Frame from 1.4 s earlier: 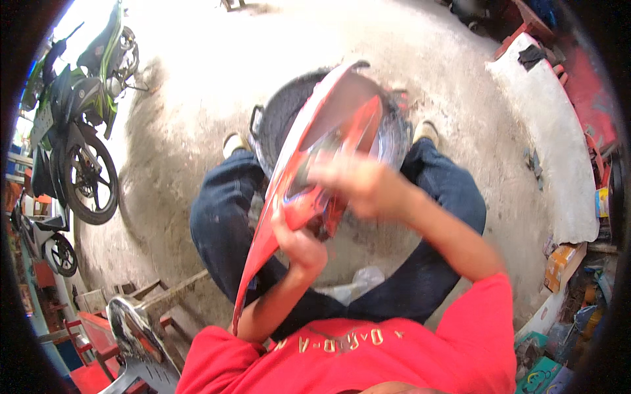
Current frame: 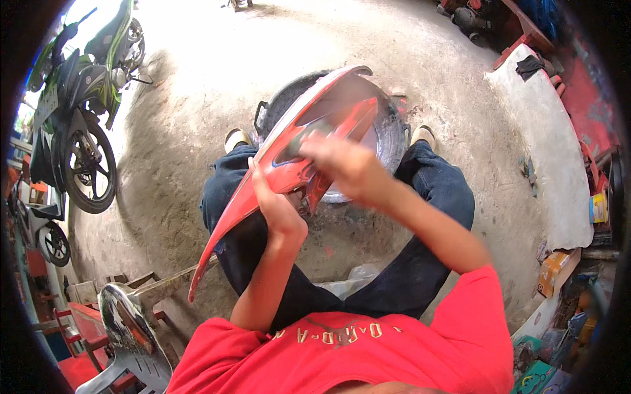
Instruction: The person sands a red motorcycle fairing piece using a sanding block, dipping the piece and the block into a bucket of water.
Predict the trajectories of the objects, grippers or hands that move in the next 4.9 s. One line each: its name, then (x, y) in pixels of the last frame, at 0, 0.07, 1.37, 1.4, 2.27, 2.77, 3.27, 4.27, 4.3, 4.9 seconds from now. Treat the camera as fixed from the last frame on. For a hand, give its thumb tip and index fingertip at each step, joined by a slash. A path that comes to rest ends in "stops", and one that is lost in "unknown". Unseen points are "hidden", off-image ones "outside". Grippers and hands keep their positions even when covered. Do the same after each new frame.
small grey sanding block: (312, 135) (292, 153) (329, 116) (313, 129) (320, 117) (296, 150) (325, 114) (332, 109) (325, 115) (331, 110)
left hand: (243, 166)/(269, 146) (242, 168)/(272, 149) (250, 164)/(277, 147) (249, 165)/(277, 147) (253, 165)/(281, 148) stops
right hand: (327, 155)/(311, 140) (322, 169)/(303, 156) (331, 145)/(316, 130) (324, 157)/(308, 141) (331, 147)/(314, 131) (325, 167)/(306, 152) (333, 143)/(318, 127) (335, 138)/(322, 120) (330, 145)/(317, 127) (336, 138)/(321, 121)

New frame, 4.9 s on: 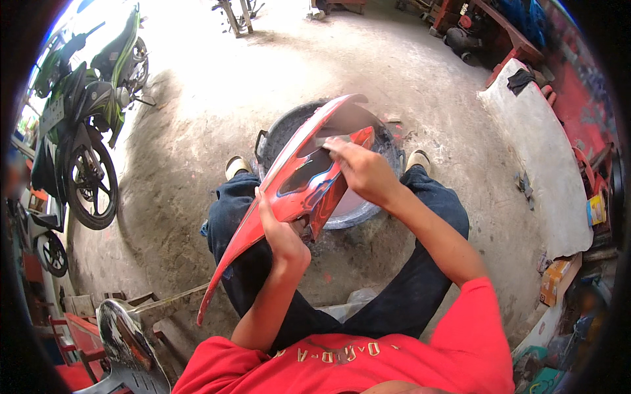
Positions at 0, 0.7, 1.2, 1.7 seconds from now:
small grey sanding block: (327, 142) (311, 162) (319, 155) (309, 169)
right hand: (332, 168)/(318, 152) (325, 190)/(311, 174) (334, 174)/(320, 160) (330, 187)/(314, 171)

